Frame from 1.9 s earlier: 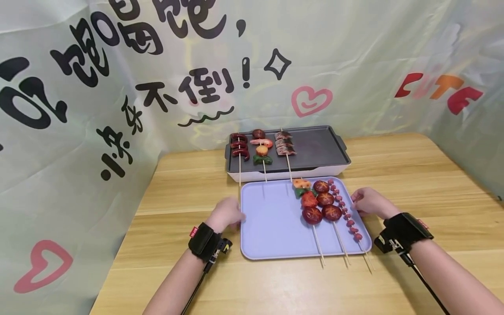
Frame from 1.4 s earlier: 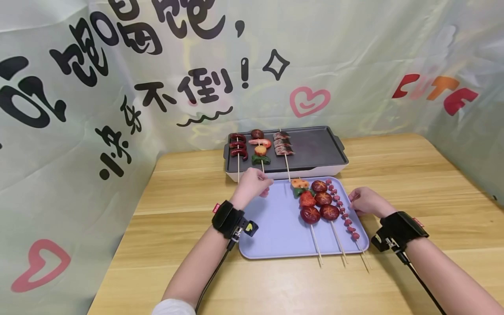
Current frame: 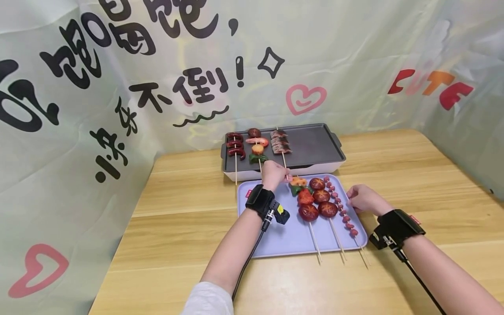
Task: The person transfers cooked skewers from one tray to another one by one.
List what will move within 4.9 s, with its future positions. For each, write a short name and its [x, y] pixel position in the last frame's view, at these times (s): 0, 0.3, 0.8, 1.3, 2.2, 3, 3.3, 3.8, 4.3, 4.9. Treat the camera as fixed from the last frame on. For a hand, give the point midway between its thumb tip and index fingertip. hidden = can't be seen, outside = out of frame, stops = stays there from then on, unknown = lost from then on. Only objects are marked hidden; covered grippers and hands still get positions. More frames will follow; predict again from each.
fish pieces skewer: [281, 146] [281, 146] [281, 146] [280, 151] [282, 171] [286, 193] [286, 199] [283, 203] stops
left hand: [293, 171] [294, 171] [295, 167] [296, 177] [298, 210] [300, 241] [301, 251] [300, 248] [302, 247] [301, 251]

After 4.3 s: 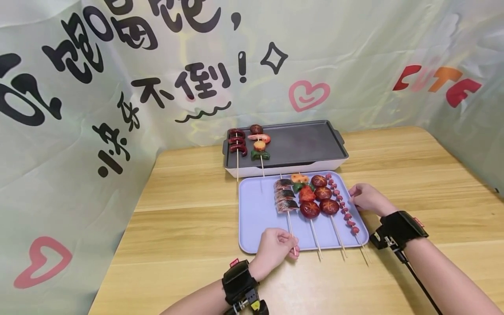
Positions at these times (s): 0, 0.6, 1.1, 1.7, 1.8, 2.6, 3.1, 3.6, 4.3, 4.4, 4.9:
left hand: [303, 244] [302, 249] [301, 250] [293, 234] [288, 222] [265, 169] [267, 167] stops

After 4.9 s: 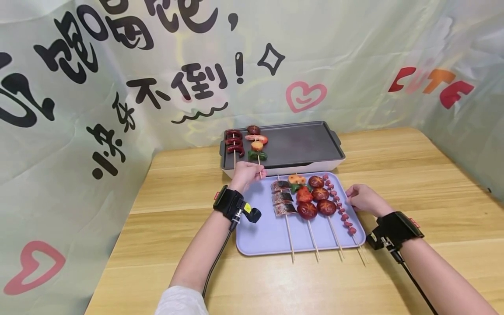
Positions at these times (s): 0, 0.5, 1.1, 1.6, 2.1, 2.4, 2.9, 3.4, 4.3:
shrimp, mushroom and green pepper skewer: [257, 147] [258, 150] [261, 160] [262, 174] [264, 185] [267, 193] [272, 205] [270, 208] [267, 208]
left hand: [268, 169] [271, 175] [273, 190] [275, 208] [281, 225] [284, 233] [290, 245] [287, 245] [280, 250]

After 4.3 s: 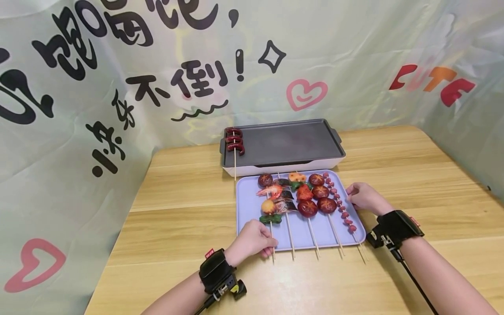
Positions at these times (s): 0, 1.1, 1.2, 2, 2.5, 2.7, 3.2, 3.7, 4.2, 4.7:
left hand: [281, 248] [267, 225] [260, 214] [231, 170] [239, 168] [241, 169] [241, 170] [241, 171] [241, 170] [245, 180]

